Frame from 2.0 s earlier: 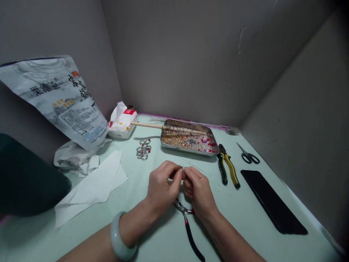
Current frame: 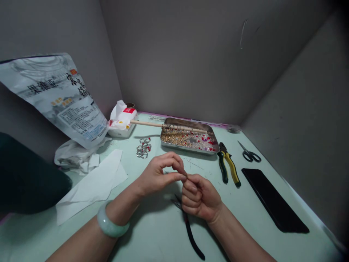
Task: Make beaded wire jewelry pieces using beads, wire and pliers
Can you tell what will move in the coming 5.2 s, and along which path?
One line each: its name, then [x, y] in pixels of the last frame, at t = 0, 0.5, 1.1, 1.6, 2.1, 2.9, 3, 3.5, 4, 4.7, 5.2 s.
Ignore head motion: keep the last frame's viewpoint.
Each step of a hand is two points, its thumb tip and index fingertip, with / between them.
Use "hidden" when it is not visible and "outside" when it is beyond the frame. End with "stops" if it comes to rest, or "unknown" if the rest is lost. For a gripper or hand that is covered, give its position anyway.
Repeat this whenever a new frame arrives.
beaded wire piece: [187, 176] [186, 176] [185, 170] [183, 168] [183, 171] [181, 177] [181, 177] [181, 174] [181, 170] stops
left hand: [186, 176]/[184, 178] [186, 175]/[185, 178] [182, 169]/[184, 171] [181, 166]/[183, 168] [184, 168]/[184, 170] [184, 168]/[181, 170] [184, 168]/[181, 171] [188, 170]/[184, 177] [182, 167]/[178, 172] [186, 167]/[182, 174] [184, 166]/[180, 172]
right hand: [188, 177]/[197, 191] [186, 177]/[195, 193] [187, 169]/[187, 183] [187, 169]/[181, 177] [186, 166]/[184, 164] [188, 166]/[186, 165] [188, 165]/[185, 161] [186, 168]/[185, 173] [187, 165]/[185, 165] [185, 165]/[187, 171] [184, 166]/[185, 169]

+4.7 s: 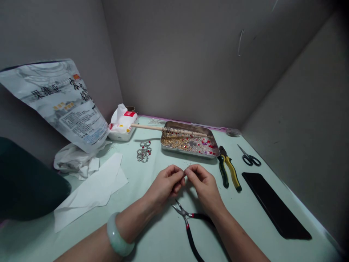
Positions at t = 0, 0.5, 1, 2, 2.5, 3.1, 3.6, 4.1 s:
beaded wire piece: [184, 174] [182, 175] [181, 176] [186, 174] [184, 172] [179, 181] [183, 176] [189, 180]
left hand: [187, 172]/[183, 179] [185, 171]/[180, 177] [184, 174]/[181, 180] [187, 173]/[182, 178] [186, 174]/[185, 180] [184, 169]/[183, 175] [189, 174]/[187, 183] [193, 181]/[194, 188]

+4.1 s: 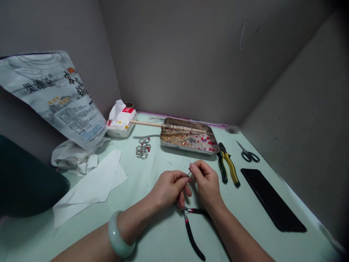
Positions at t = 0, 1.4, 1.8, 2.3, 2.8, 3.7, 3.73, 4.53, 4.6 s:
beaded wire piece: [189, 175] [194, 174] [189, 169] [184, 164] [188, 168] hidden hidden hidden hidden
yellow and green cutting pliers: [225, 162] [225, 162] [225, 162] [225, 162] [226, 158] [212, 170] [210, 165] [188, 134] [188, 135]
left hand: [192, 177]/[193, 184] [191, 183]/[188, 194] [194, 175]/[192, 179] [183, 165]/[184, 166] [187, 171]/[186, 170] [187, 144]/[185, 143] [187, 139]/[185, 139] [180, 108]/[179, 107] [181, 108]/[179, 108]
right hand: [191, 163]/[194, 173] [201, 160]/[201, 170] [193, 164]/[192, 172] [219, 154]/[218, 153] [223, 165]/[226, 163] [205, 172]/[198, 164] [203, 170]/[196, 161] [178, 137]/[176, 124] [178, 136]/[177, 124]

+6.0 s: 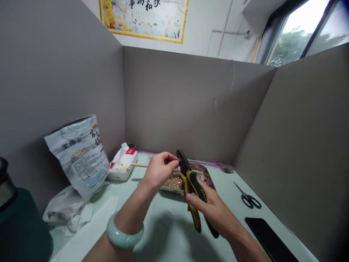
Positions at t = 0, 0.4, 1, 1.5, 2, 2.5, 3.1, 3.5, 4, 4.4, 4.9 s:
yellow and green cutting pliers: [193, 188] [192, 190] [191, 190] [191, 199] [195, 204] [195, 206] [191, 206] stops
left hand: [178, 163]/[179, 162] [177, 163]/[179, 164] [176, 164]/[177, 166] [178, 173]/[181, 176] [183, 179]/[182, 179] [182, 181]/[180, 179] [179, 181]/[177, 179] [177, 181]/[177, 178] [176, 180]/[176, 179] [178, 186]/[178, 190] [181, 185]/[178, 191]
right hand: [188, 194]/[184, 188] [188, 198]/[182, 189] [185, 200]/[180, 190] [185, 207]/[182, 199] [192, 216]/[186, 203] [194, 220]/[186, 205] [186, 218]/[184, 205] [185, 215]/[186, 218] [184, 217]/[184, 214] [184, 217]/[184, 213] [186, 219]/[185, 214]

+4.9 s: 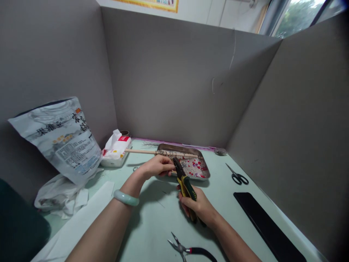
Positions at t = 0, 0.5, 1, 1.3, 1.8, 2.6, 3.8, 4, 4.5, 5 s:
left hand: [175, 167]/[172, 173] [176, 168]/[174, 173] [179, 166]/[176, 171] [177, 166]/[177, 170] [177, 158]/[179, 160] [178, 161]/[178, 164] [181, 165]/[182, 166] stops
right hand: [180, 197]/[179, 193] [181, 199]/[179, 193] [181, 196]/[179, 191] [182, 195]/[180, 190] [185, 195]/[179, 188] [184, 196]/[179, 181] [185, 191]/[181, 180] stops

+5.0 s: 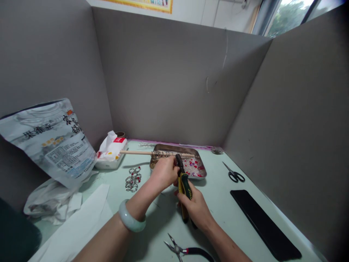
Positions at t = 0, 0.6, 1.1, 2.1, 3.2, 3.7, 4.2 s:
left hand: [177, 168]/[178, 168] [175, 169]/[177, 171] [172, 169]/[175, 171] [173, 169]/[176, 172] [173, 160]/[174, 165] [172, 163]/[174, 165] [174, 166]/[174, 166]
right hand: [179, 192]/[176, 180] [176, 192]/[177, 191] [176, 197]/[177, 194] [178, 196]/[178, 193] [180, 198]/[172, 187] [180, 198]/[174, 188] [179, 198]/[173, 191]

